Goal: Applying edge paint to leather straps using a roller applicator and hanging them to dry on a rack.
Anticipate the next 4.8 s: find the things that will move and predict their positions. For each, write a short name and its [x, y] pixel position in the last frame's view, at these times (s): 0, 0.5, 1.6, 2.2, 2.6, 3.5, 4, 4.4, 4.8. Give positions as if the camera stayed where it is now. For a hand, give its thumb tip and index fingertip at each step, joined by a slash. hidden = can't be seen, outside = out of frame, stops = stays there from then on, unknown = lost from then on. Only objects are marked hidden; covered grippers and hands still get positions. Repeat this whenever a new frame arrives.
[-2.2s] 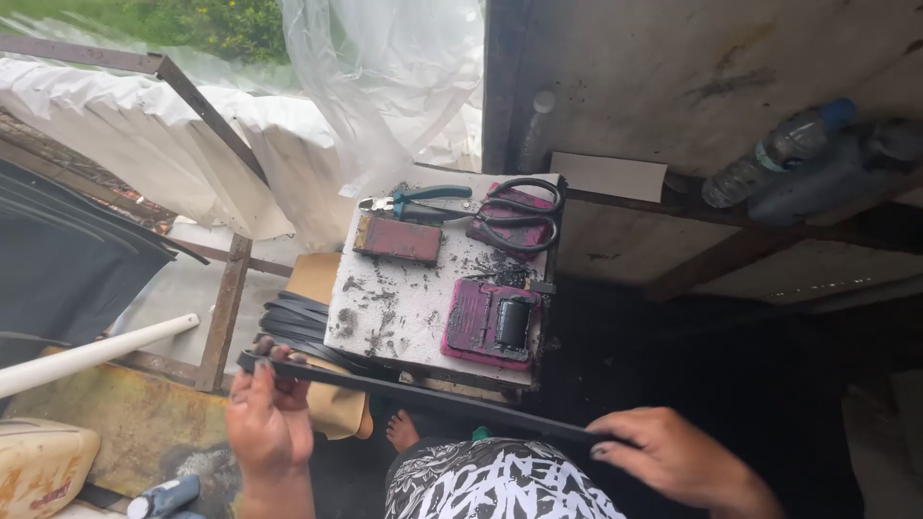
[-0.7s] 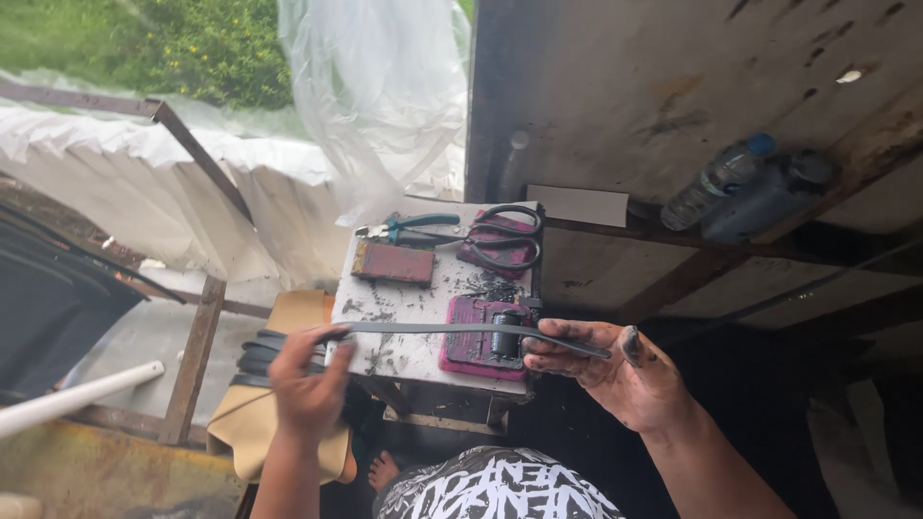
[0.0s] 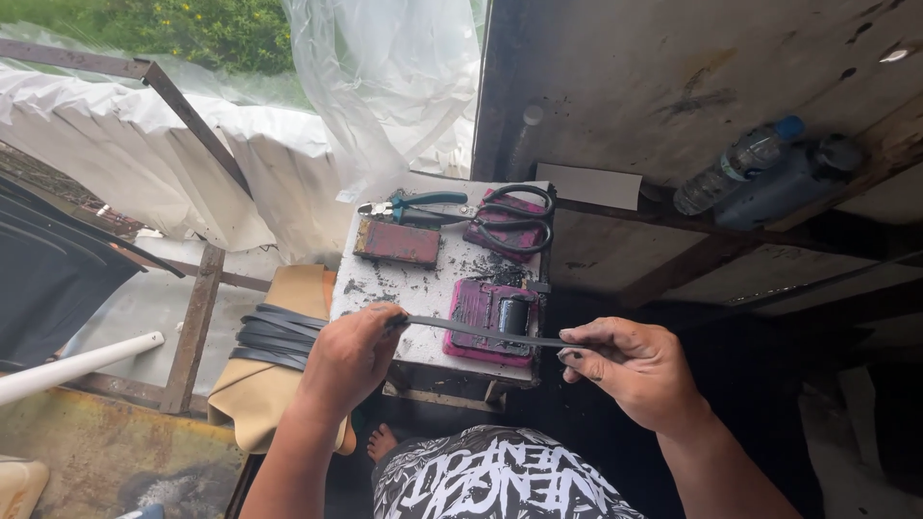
black leather strap: [483, 333] [451, 309] [475, 314] [554, 331] [580, 333] [466, 314] [476, 321] [530, 332] [571, 341]
left hand: [398, 327]/[399, 314] [382, 303]/[383, 294] [408, 301]/[410, 302] [483, 317]/[485, 318] [514, 320]/[513, 320] [405, 311]/[408, 300] [415, 308]/[416, 308] [466, 315]/[467, 318] [512, 328]/[511, 328]
right hand: [573, 366]/[571, 342] [528, 317]/[518, 316] [549, 325]/[542, 330] [634, 345]/[621, 347] [660, 348]/[649, 347] [543, 324]/[529, 321] [554, 335]/[537, 332] [609, 350]/[590, 348] [653, 360]/[638, 359]

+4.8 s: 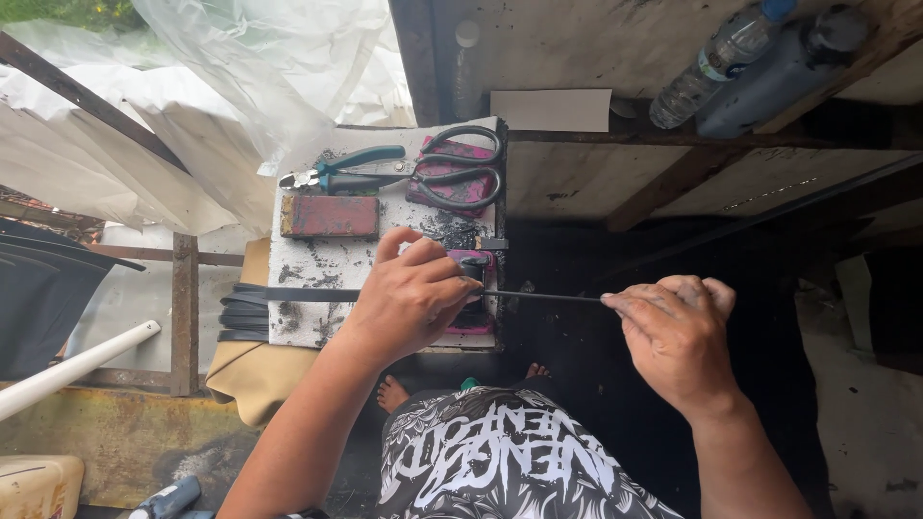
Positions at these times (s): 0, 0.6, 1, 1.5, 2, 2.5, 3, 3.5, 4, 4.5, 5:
black leather strap: [537, 296] [531, 305] [497, 306] [403, 288] [438, 288] [508, 293] [550, 292] [541, 302] [432, 291] [412, 287] [487, 292]
left hand: [470, 291]/[469, 292] [487, 285]/[475, 294] [457, 291]/[461, 290] [320, 291]/[318, 279] [351, 283]/[351, 282] [417, 284]/[416, 289] [473, 294]/[464, 285] [495, 294]/[489, 285] [360, 296]/[358, 276] [335, 285]/[334, 280] [408, 285]/[406, 287]
right hand: [627, 304]/[610, 306] [608, 307]/[583, 306] [551, 301]/[527, 295] [516, 291]/[493, 288] [550, 293]/[527, 294] [624, 302]/[599, 304] [662, 304]/[643, 294] [627, 300]/[595, 295] [535, 294]/[514, 287] [516, 288]/[491, 287] [597, 298]/[573, 298]

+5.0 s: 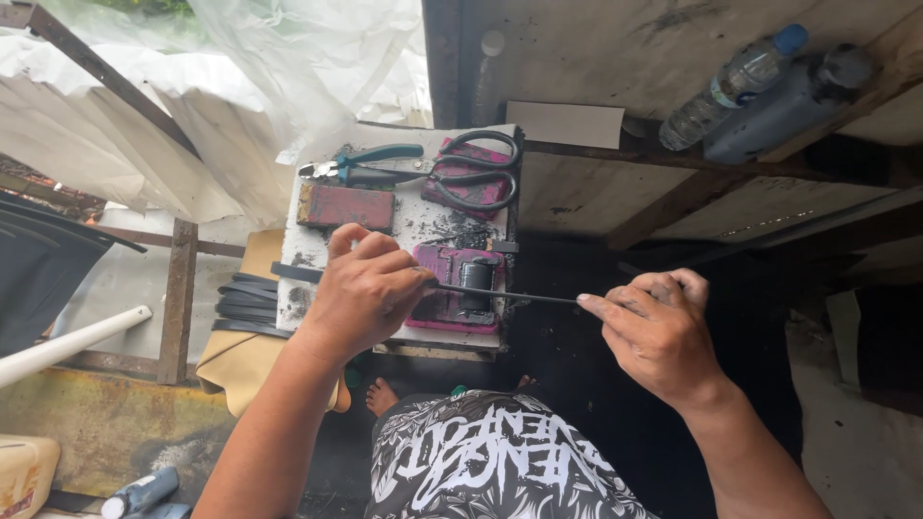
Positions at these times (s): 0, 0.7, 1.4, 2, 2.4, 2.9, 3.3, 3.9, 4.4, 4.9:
black leather strap: [502, 294] [559, 301] [459, 283] [431, 287] [491, 294] [547, 299] [559, 301] [490, 284] [394, 278] [434, 289]
left hand: [425, 282]/[424, 284] [495, 289]/[470, 288] [391, 284]/[392, 266] [351, 280]/[350, 282] [410, 280]/[408, 287] [477, 288]/[469, 290] [498, 283]/[491, 278] [435, 288]/[441, 267] [304, 276]/[304, 269] [348, 278]/[343, 281]
right hand: [608, 308]/[585, 306] [667, 305]/[640, 299] [557, 295]/[536, 285] [536, 297]/[513, 295] [596, 307]/[575, 305] [649, 312]/[633, 309] [660, 304]/[637, 300] [569, 291]/[551, 285] [507, 289]/[486, 282] [547, 298]/[527, 295]

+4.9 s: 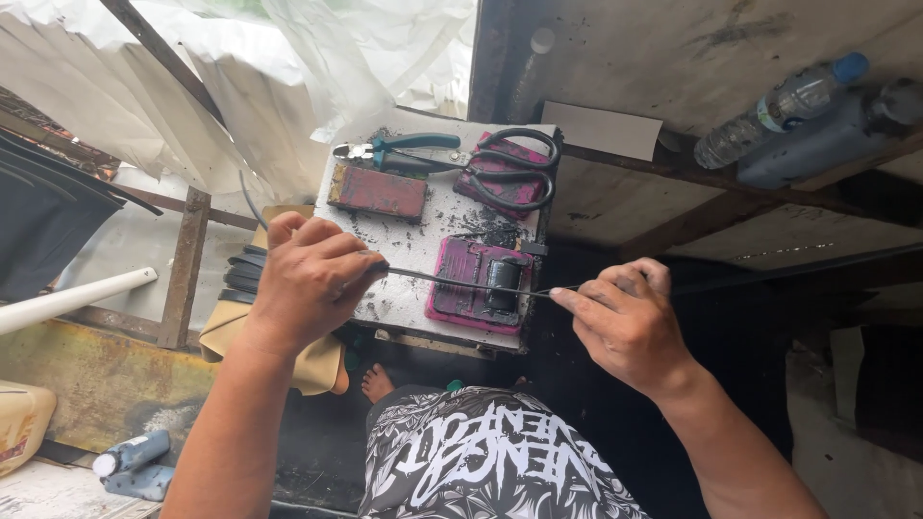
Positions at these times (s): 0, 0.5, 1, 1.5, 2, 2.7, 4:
black leather strap: [464, 284] [542, 301] [585, 305] [597, 305] [517, 284] [452, 279] [598, 312]
left hand: [379, 264]/[374, 267] [458, 278]/[454, 282] [508, 290]/[500, 282] [541, 282]/[536, 272] [452, 280]/[461, 254] [363, 261]/[362, 260] [521, 288]/[517, 274]
right hand: [576, 305]/[557, 300] [657, 327]/[637, 327] [689, 332]/[678, 322] [682, 313]/[647, 310] [601, 303]/[585, 297] [560, 298]/[544, 295] [696, 340]/[683, 326]

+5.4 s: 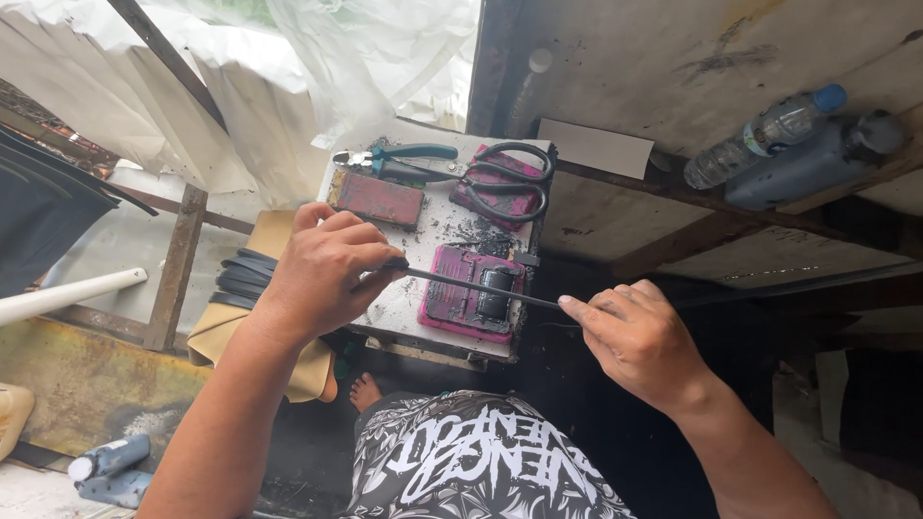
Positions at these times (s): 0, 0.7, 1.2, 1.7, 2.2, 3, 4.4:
black leather strap: [482, 288] [543, 305] [577, 316] [603, 322] [662, 350] [742, 310] [848, 492]
left hand: [394, 269]/[396, 262] [456, 282]/[450, 286] [488, 290]/[468, 298] [516, 296]/[500, 303] [546, 313]/[548, 297] [596, 334]/[607, 316] [837, 417]/[835, 398]
right hand: [584, 315]/[563, 306] [641, 332]/[623, 328] [681, 339]/[661, 337] [713, 351]/[691, 343] [789, 382]/[772, 365] [854, 354]/[860, 343] [839, 503]/[821, 485]

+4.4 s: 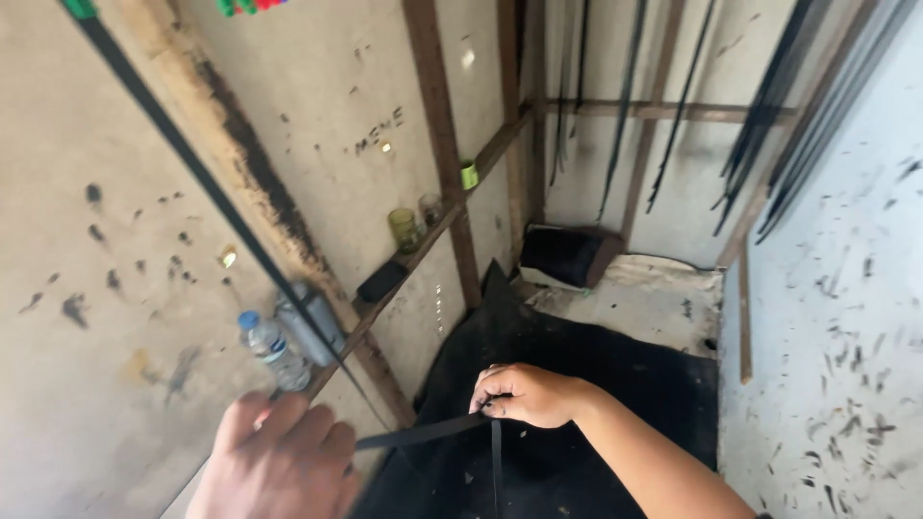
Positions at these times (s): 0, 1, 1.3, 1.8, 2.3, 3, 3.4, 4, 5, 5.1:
black leather strap: [447, 427] [648, 291] [666, 292] [681, 205] [689, 112] [726, 38] outside outside outside outside
left hand: [346, 458]/[329, 458] [625, 233]/[613, 231] [684, 228]/[683, 211] [647, 242]/[636, 244] [572, 185]/[570, 177] [664, 12]/outside outside outside outside outside
right hand: [485, 410]/[476, 415] [634, 239]/[646, 248] [663, 217]/[663, 221] [708, 135]/[711, 127] [727, 35]/[730, 25] outside outside outside outside outside

